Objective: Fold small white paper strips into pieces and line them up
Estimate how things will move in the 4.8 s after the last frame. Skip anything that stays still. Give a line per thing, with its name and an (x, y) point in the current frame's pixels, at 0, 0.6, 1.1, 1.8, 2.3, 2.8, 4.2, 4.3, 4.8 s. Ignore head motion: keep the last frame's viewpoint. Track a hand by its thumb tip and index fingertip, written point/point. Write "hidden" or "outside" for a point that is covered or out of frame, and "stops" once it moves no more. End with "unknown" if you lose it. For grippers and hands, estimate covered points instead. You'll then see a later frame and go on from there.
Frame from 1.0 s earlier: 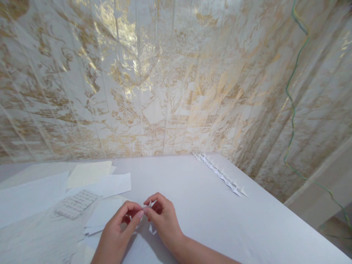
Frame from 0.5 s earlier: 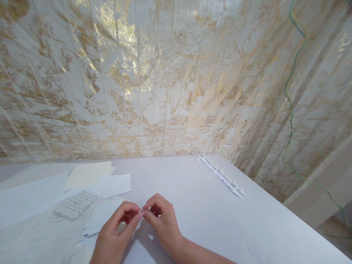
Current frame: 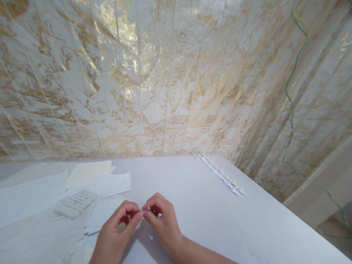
right hand: (143, 212)/(144, 215) (142, 210)/(136, 211) (141, 208)/(140, 212) (142, 206)/(143, 211) (142, 207)/(145, 213) (143, 207)/(146, 213) (143, 209)/(149, 209) (143, 209)/(150, 207) (141, 208)/(146, 211)

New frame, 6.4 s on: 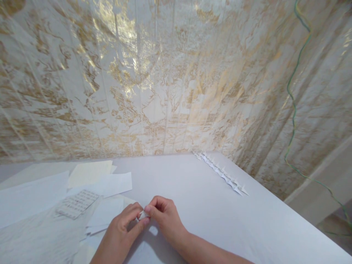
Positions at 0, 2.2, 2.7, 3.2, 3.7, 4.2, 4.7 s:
small white folded paper crane: (143, 215) (200, 157) hidden hidden hidden hidden hidden
right hand: (144, 206)/(150, 216) (200, 161)/(201, 159) (200, 158)/(200, 154) (172, 196)/(166, 188) (163, 216)/(153, 211) stops

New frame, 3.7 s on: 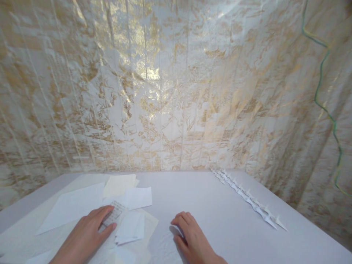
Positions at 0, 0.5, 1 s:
left hand: (111, 220)/(112, 209) (110, 220)/(113, 215) (110, 222)/(113, 217)

